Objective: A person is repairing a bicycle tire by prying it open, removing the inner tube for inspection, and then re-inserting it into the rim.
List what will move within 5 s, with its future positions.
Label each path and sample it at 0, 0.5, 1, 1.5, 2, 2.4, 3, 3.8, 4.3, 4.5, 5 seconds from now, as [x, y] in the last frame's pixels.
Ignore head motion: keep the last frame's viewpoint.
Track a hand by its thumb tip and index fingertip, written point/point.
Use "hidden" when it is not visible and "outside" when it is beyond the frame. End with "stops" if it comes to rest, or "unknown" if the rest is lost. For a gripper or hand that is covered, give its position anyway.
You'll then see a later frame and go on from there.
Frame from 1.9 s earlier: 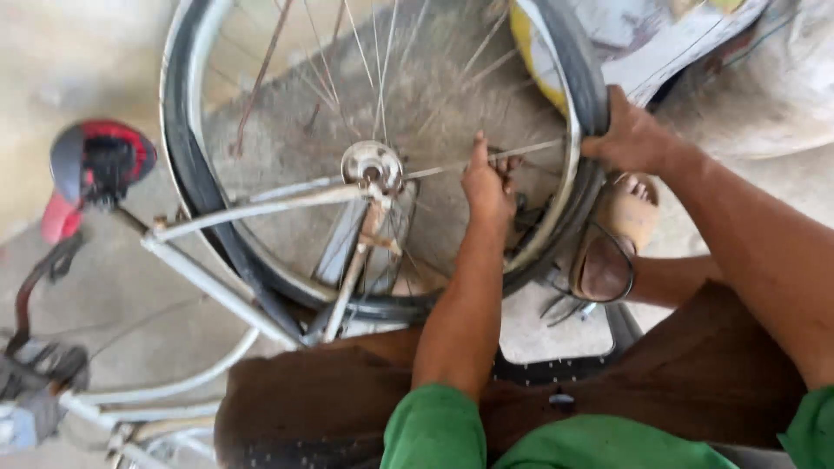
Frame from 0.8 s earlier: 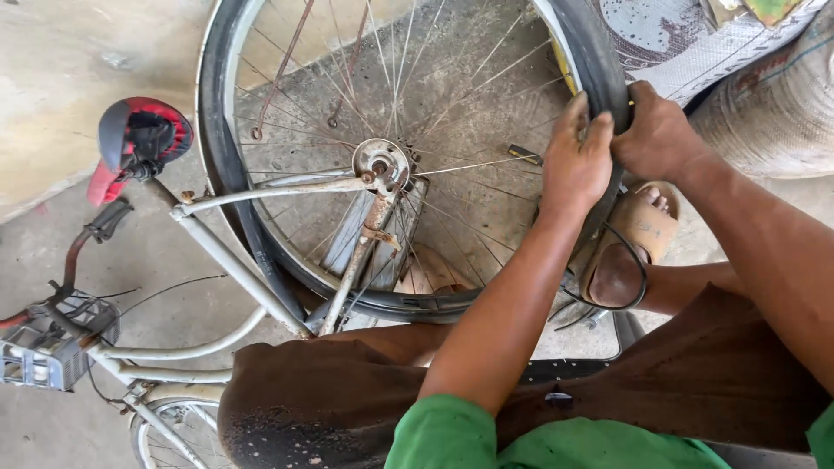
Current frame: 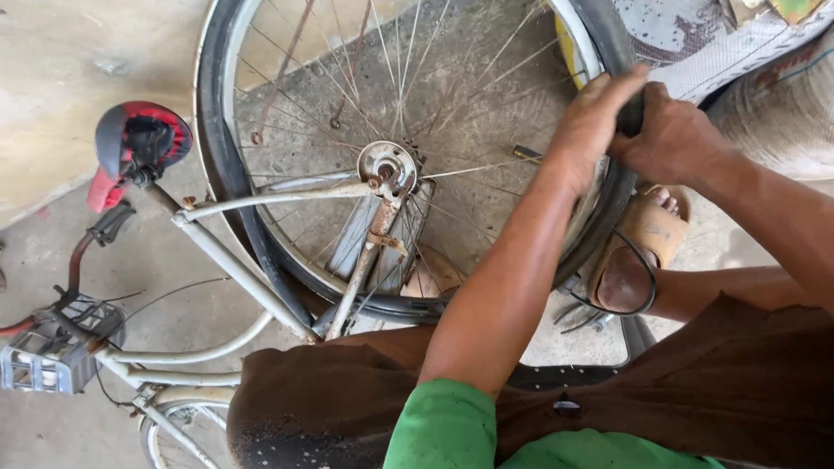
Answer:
left hand: [649, 71]/[616, 70] [608, 232]/[589, 206] [599, 249]/[585, 222] [620, 242]/[586, 212] [495, 245]/[477, 239] [479, 228]/[476, 233] [501, 298]/[503, 269] [462, 300]/[441, 262] [255, 275]/[226, 282] [226, 254]/[236, 263] [264, 254]/[252, 245]
right hand: [619, 149]/[640, 113] [600, 135]/[646, 91] [597, 159]/[623, 121] [596, 155]/[624, 114] unknown

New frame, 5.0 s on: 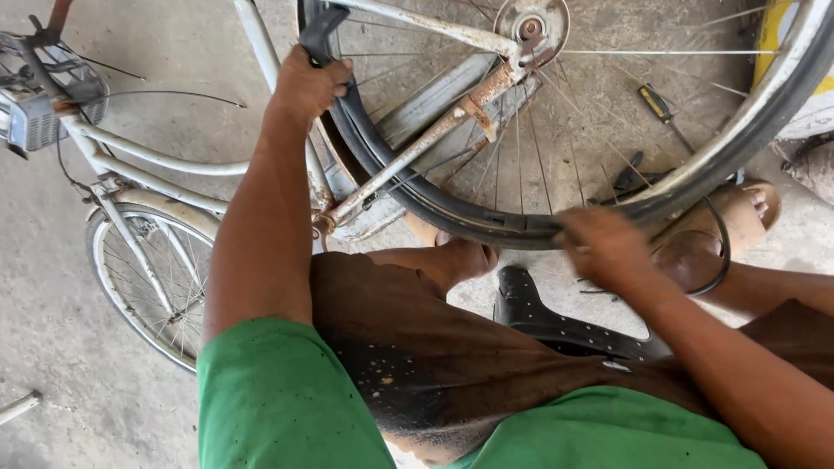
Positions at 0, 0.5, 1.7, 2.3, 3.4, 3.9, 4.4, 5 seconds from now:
rear bicycle wheel with black tire: [537, 29] [538, 53] [525, 47] [525, 35] [533, 33] [524, 13] [525, 17] [535, 16]
black inner tube: [321, 47] [332, 112] [332, 112] [332, 112] [345, 129] [365, 150] [381, 160] [386, 166]
left hand: [349, 67]/[333, 53] [502, 160]/[488, 182] [538, 254]/[536, 235] [563, 261]/[558, 245] [394, 156]/[383, 136] [412, 198]/[394, 205] [450, 248]/[441, 217] [496, 261]/[477, 224]
right hand: [568, 235]/[572, 207] [561, 259]/[557, 228] [587, 253]/[582, 231] [677, 229]/[666, 180] [641, 212]/[668, 219] [761, 98]/[756, 98] [751, 95]/[755, 106] [790, 66]/[770, 81]

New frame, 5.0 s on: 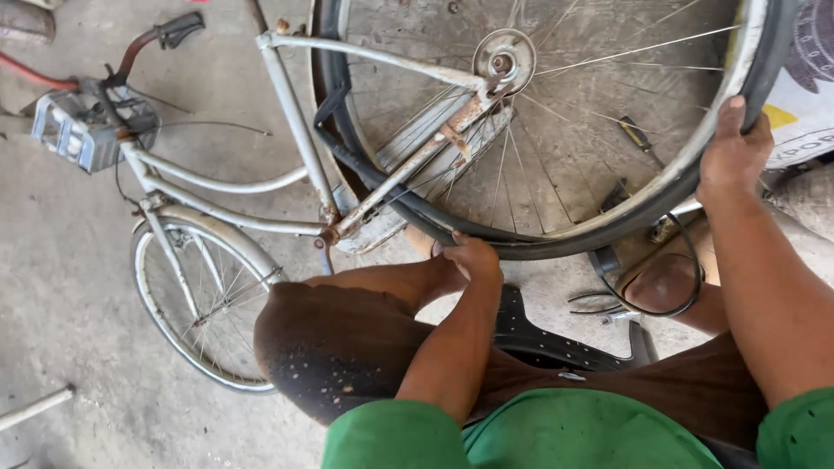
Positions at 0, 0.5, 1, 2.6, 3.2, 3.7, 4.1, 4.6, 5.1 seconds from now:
rear bicycle wheel with black tire: [511, 57] [502, 65] [508, 59] [507, 62] [491, 58] stops
black inner tube: [384, 186] [385, 197] [400, 197] [460, 220] [465, 218] [496, 229] [491, 234] stops
left hand: [485, 276]/[469, 242] [483, 266]/[466, 244] [434, 225]/[430, 240] [503, 238]/[507, 252] [455, 238]/[445, 232] [498, 242]/[499, 256] [573, 250]/[567, 207] [589, 251]/[583, 235] [597, 246]/[593, 219]
right hand: [733, 98]/[721, 112] [697, 128]/[707, 143] [655, 165]/[713, 177] [653, 154]/[701, 161] [639, 157]/[700, 162] [684, 119]/[731, 104] [610, 247]/[603, 212] [621, 219]/[621, 208] [689, 196]/[655, 171]

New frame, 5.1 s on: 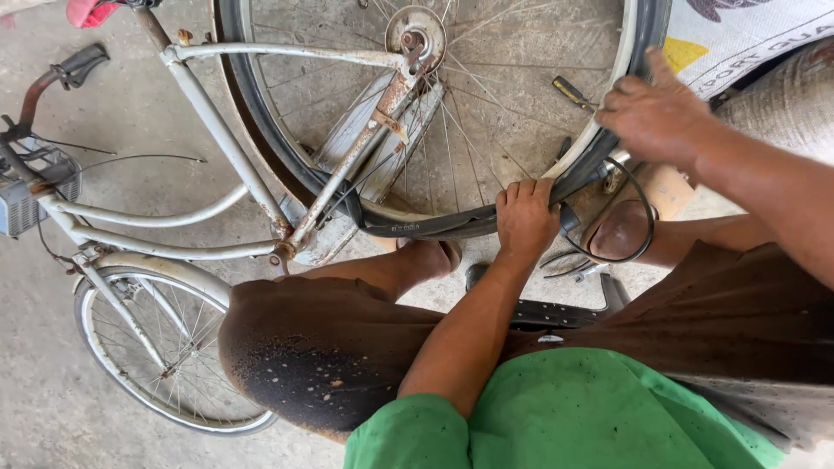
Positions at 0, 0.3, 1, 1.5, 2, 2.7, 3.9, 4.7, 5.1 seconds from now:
rear bicycle wheel with black tire: [424, 39] [423, 40] [420, 39] [418, 49] [422, 43] [418, 47] [433, 63] stops
black inner tube: [456, 221] [447, 224] [438, 225] [452, 223] [460, 223] [412, 227] [367, 209] stops
left hand: [559, 208]/[551, 182] [557, 207]/[548, 189] [569, 203]/[542, 177] [433, 217]/[424, 213] [447, 220]/[443, 221] [431, 194]/[432, 184] [351, 214]/[357, 223] [328, 216]/[316, 204] [350, 214]/[334, 188]
right hand: [636, 142]/[599, 123] [637, 132]/[607, 97] [645, 93]/[625, 50] [501, 236]/[491, 211] [514, 235]/[498, 219] [470, 249]/[463, 230] [391, 225]/[391, 217] [388, 249]/[399, 230] [392, 239]/[393, 225]

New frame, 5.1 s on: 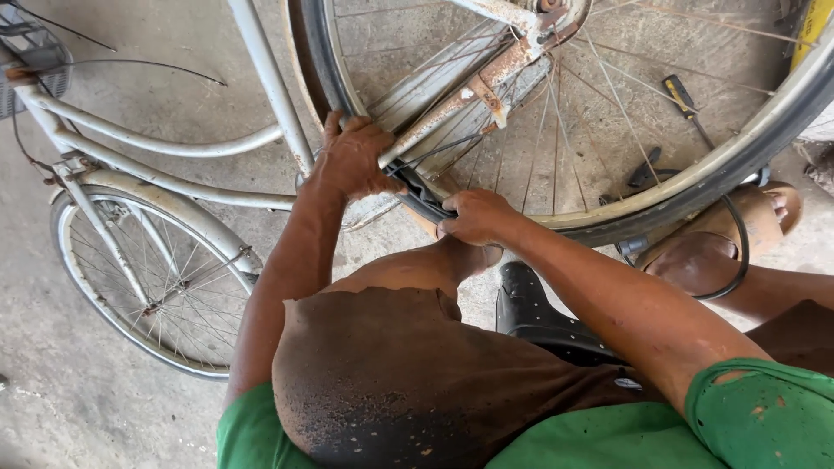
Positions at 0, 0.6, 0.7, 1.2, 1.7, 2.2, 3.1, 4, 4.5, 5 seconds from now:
black inner tube: [417, 186] [414, 188] [413, 191] [420, 205] [458, 209] [464, 222] [460, 220] hidden hidden hidden
left hand: [403, 186]/[390, 150] [414, 172]/[390, 144] [415, 175]/[392, 141] [423, 211]/[415, 190] [424, 213]/[422, 184] [440, 221]/[425, 204] [434, 222]/[412, 194] [423, 210]/[405, 191] [419, 197]/[411, 211] [356, 199]/[358, 226]
right hand: [445, 224]/[444, 205] [433, 220]/[428, 198] [429, 217]/[428, 202] [421, 229]/[428, 204] [491, 242]/[486, 216] [500, 245]/[498, 231] [511, 249]/[519, 231] [564, 248]/[572, 227] [590, 252]/[590, 215] [662, 198]/[685, 206]

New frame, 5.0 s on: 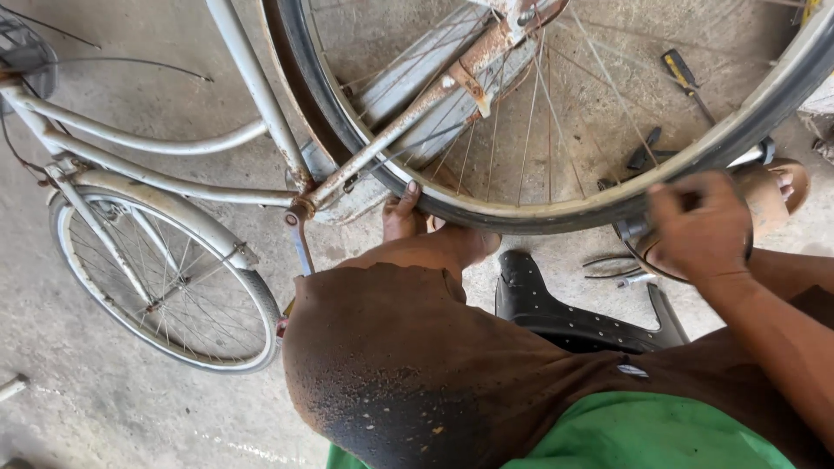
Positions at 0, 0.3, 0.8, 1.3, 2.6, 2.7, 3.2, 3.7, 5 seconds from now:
rear bicycle wheel with black tire: [537, 10] [523, 2] outside outside outside outside outside outside outside
left hand: [338, 201]/[343, 227] [280, 223]/[296, 233] [676, 176]/[656, 156] [642, 210]/[641, 171] [627, 205]/[619, 174] [632, 208]/[621, 175] outside outside outside
right hand: [651, 187]/[675, 194] [713, 138]/[701, 138] [724, 129]/[708, 136] [713, 147]/[705, 155] outside/[831, 11] outside outside outside unknown

